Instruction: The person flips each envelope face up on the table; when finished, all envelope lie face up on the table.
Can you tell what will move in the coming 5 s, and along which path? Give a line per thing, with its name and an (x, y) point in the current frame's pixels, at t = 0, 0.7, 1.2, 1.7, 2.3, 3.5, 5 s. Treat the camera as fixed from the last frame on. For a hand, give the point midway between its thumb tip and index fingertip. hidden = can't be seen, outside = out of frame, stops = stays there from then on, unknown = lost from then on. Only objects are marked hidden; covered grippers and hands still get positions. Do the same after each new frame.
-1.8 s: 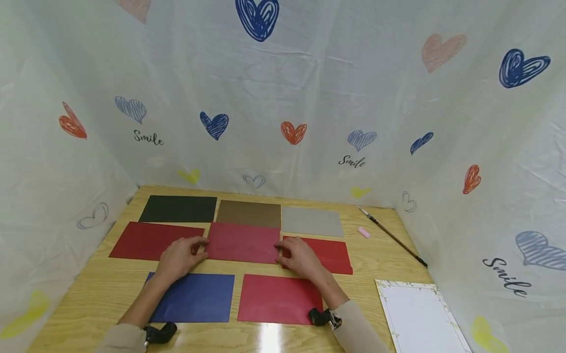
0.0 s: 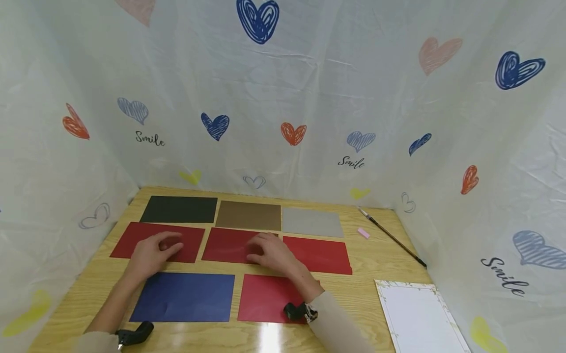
left hand: (175, 243) (120, 245) (113, 250) (118, 252) (113, 249) (107, 238) (122, 244)
right hand: (243, 254) (196, 253) (192, 256) (192, 257) (193, 259) (190, 250) (193, 242)

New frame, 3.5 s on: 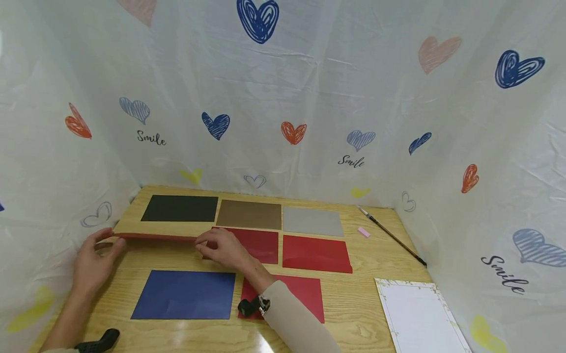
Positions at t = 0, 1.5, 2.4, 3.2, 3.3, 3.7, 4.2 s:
left hand: (108, 237) (123, 243) (117, 247) (128, 222) (130, 221) (136, 218) (135, 216)
right hand: (191, 248) (194, 240) (192, 248) (205, 225) stops

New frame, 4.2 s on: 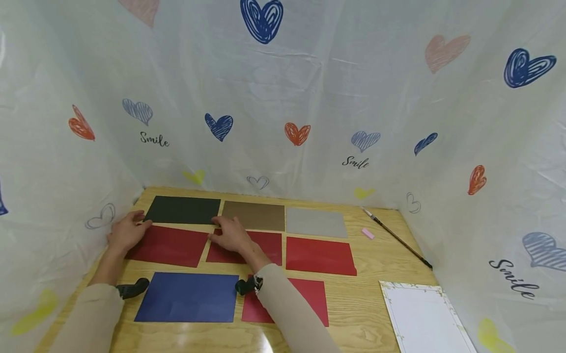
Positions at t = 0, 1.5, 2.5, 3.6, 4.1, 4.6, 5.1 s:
left hand: (138, 217) (141, 205) (130, 207) (145, 210) (147, 210) (145, 212) (143, 217)
right hand: (205, 229) (207, 229) (205, 222) (211, 218) (210, 219) (210, 224) (208, 227)

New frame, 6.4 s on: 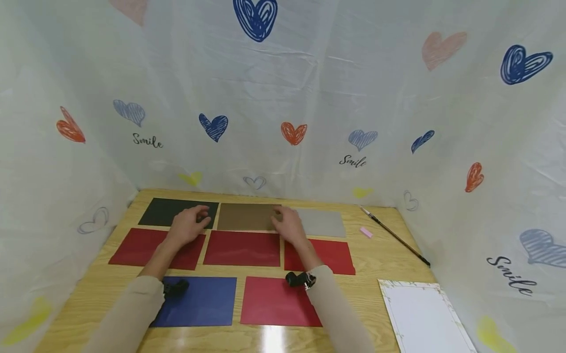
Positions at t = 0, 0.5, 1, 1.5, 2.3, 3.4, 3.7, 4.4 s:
left hand: (202, 215) (214, 219) (213, 218) (214, 212) (215, 214) (214, 212) (214, 212) (215, 217)
right hand: (268, 214) (279, 222) (276, 221) (277, 222) (277, 223) (278, 214) (275, 212) (274, 218)

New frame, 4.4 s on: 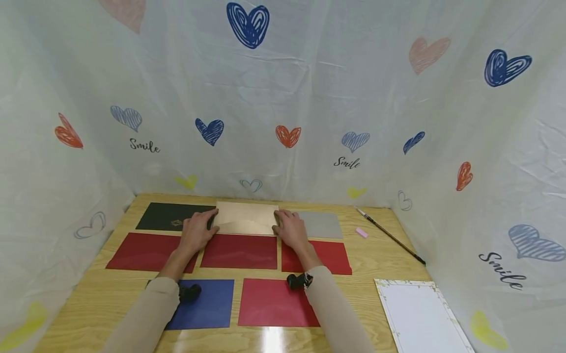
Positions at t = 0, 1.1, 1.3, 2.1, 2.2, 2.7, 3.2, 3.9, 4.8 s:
left hand: (212, 220) (214, 222) (213, 221) (272, 225) (277, 227) (283, 231) stops
right hand: (271, 220) (271, 225) (271, 224) (332, 229) (337, 231) stops

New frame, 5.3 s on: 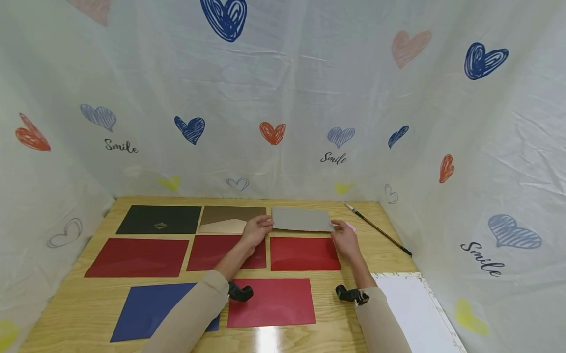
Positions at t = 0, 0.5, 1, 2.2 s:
right hand: (330, 229) (332, 224) (334, 217) (324, 223)

